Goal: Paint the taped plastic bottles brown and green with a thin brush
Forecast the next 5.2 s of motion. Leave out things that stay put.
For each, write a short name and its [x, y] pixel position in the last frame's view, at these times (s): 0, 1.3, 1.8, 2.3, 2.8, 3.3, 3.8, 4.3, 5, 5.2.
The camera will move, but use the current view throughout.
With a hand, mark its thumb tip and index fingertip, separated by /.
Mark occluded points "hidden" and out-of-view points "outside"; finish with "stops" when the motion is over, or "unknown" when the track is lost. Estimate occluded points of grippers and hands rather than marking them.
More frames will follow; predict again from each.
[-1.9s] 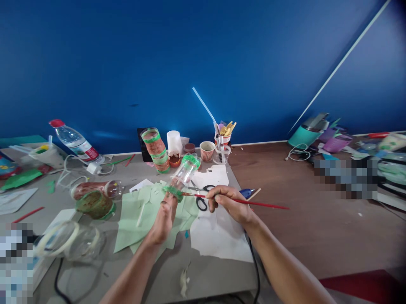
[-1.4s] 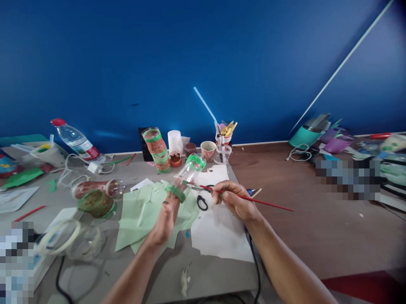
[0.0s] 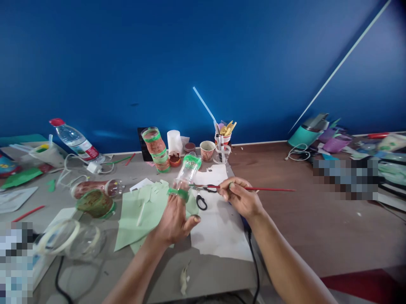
clear plastic bottle section with green bands: [186, 177] [192, 180] [192, 181] [189, 178] [203, 189] [207, 192] [212, 195] [209, 192] [196, 183] [195, 182]
thin red paintbrush: [243, 188] [247, 195] [248, 195] [250, 186] [254, 189] [251, 185] [252, 184] [252, 184] [250, 188] [249, 194]
left hand: [199, 219]/[190, 182] [208, 225]/[199, 203] [207, 224]/[199, 198] [204, 219]/[195, 187] [214, 240]/[205, 193] [212, 248]/[209, 198] [215, 249]/[217, 199] unknown
right hand: [229, 185]/[222, 189] [222, 193]/[215, 197] [223, 193]/[217, 198] [233, 188]/[227, 193] [235, 170]/[230, 164] [237, 168]/[225, 166] [229, 171]/[225, 169] [234, 173]/[228, 165] [237, 180]/[227, 189] [227, 190]/[218, 196]

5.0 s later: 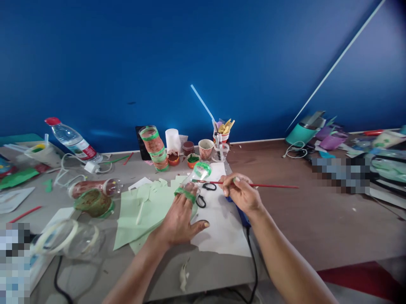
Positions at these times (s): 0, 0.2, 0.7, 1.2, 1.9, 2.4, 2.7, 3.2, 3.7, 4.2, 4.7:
clear plastic bottle section with green bands: [194, 182] [193, 181] [191, 179] [193, 180] [192, 180] [191, 181] [194, 182] [194, 182] [193, 182] [204, 190] [209, 194]
thin red paintbrush: [247, 185] [247, 191] [249, 191] [247, 195] [245, 197] [252, 194] [251, 199] [252, 200] [258, 198] [258, 180] [245, 180]
left hand: [208, 223]/[198, 185] [207, 221]/[199, 188] [206, 218]/[198, 187] [208, 222]/[199, 188] [208, 221]/[198, 187] [206, 220]/[198, 189] [207, 223]/[199, 205] [206, 222]/[199, 203] [205, 222]/[199, 200] [211, 247]/[208, 197] [203, 251]/[210, 198]
right hand: [235, 178]/[225, 187] [225, 188]/[216, 194] [223, 191]/[219, 198] [218, 194]/[211, 197] [216, 197]/[207, 197] [225, 194]/[217, 197] [220, 201]/[213, 205] [221, 201]/[215, 207] [225, 201]/[222, 209] [243, 163]/[237, 157] [233, 167]/[221, 167]

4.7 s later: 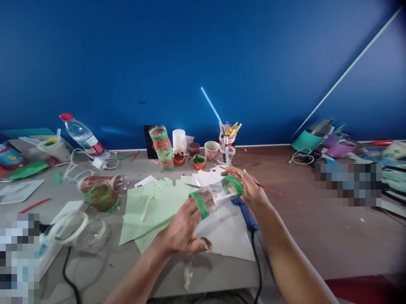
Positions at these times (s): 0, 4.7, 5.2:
clear plastic bottle section with green bands: [216, 195] [218, 178] [218, 179]
thin red paintbrush: [252, 182] [261, 181] [262, 182]
left hand: [211, 250]/[218, 199] [146, 141]/[139, 140] unknown

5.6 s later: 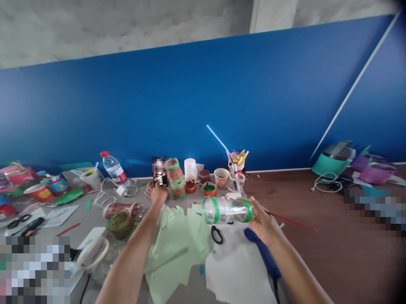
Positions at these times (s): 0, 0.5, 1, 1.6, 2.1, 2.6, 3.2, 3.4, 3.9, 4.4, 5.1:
left hand: [163, 183]/[158, 181] [158, 167]/[151, 160] [164, 187]/[157, 178] [166, 184]/[158, 175] [166, 188]/[158, 179] [166, 189]/[160, 182] [165, 185]/[156, 177] [165, 182]/[155, 173] [166, 189]/[160, 181] [164, 187]/[156, 178] [163, 184]/[156, 175]

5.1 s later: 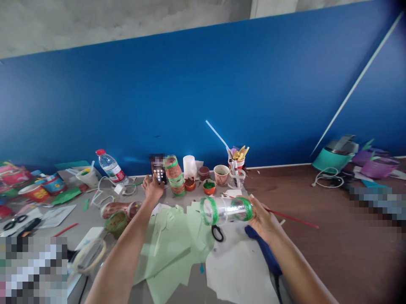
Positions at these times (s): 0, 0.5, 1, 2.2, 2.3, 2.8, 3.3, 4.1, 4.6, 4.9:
clear plastic bottle section with green bands: [226, 209] [227, 210] [227, 210] [221, 210] [221, 213] [218, 214] [217, 217] [201, 204] stops
thin red paintbrush: [275, 213] [275, 213] [277, 214] [272, 218] [271, 219] [268, 222] [266, 222] [275, 221] [272, 218] [273, 218]
right hand: [249, 195]/[240, 198] [249, 195]/[240, 197] [250, 195]/[241, 197] [245, 199]/[236, 195] [244, 200]/[236, 195] [240, 202]/[234, 195] [244, 203]/[235, 194] [250, 206]/[242, 206] [247, 206]/[243, 206] [248, 207]/[243, 201]

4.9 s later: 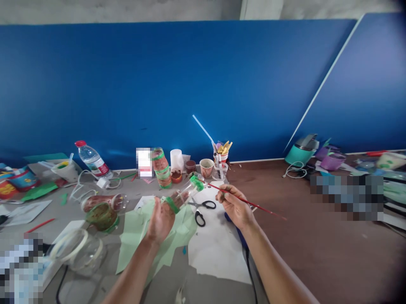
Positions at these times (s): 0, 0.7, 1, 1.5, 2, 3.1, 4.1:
clear plastic bottle section with green bands: [185, 193] [175, 192] [174, 191] [182, 197] [186, 200] stops
thin red paintbrush: [246, 202] [245, 191] [235, 162] [221, 147] [210, 156] [209, 154] [213, 150]
left hand: [157, 195]/[182, 193] [157, 195]/[173, 189] [166, 199]/[173, 193] [184, 213]/[185, 198] [190, 218]/[190, 201] [188, 215]/[189, 200] [186, 212]/[188, 199]
right hand: [226, 194]/[222, 189] [229, 181]/[229, 179] [223, 157]/[221, 160] [214, 151]/[213, 152] [206, 159]/[208, 160] [204, 160]/[206, 157] [208, 156]/[209, 159]

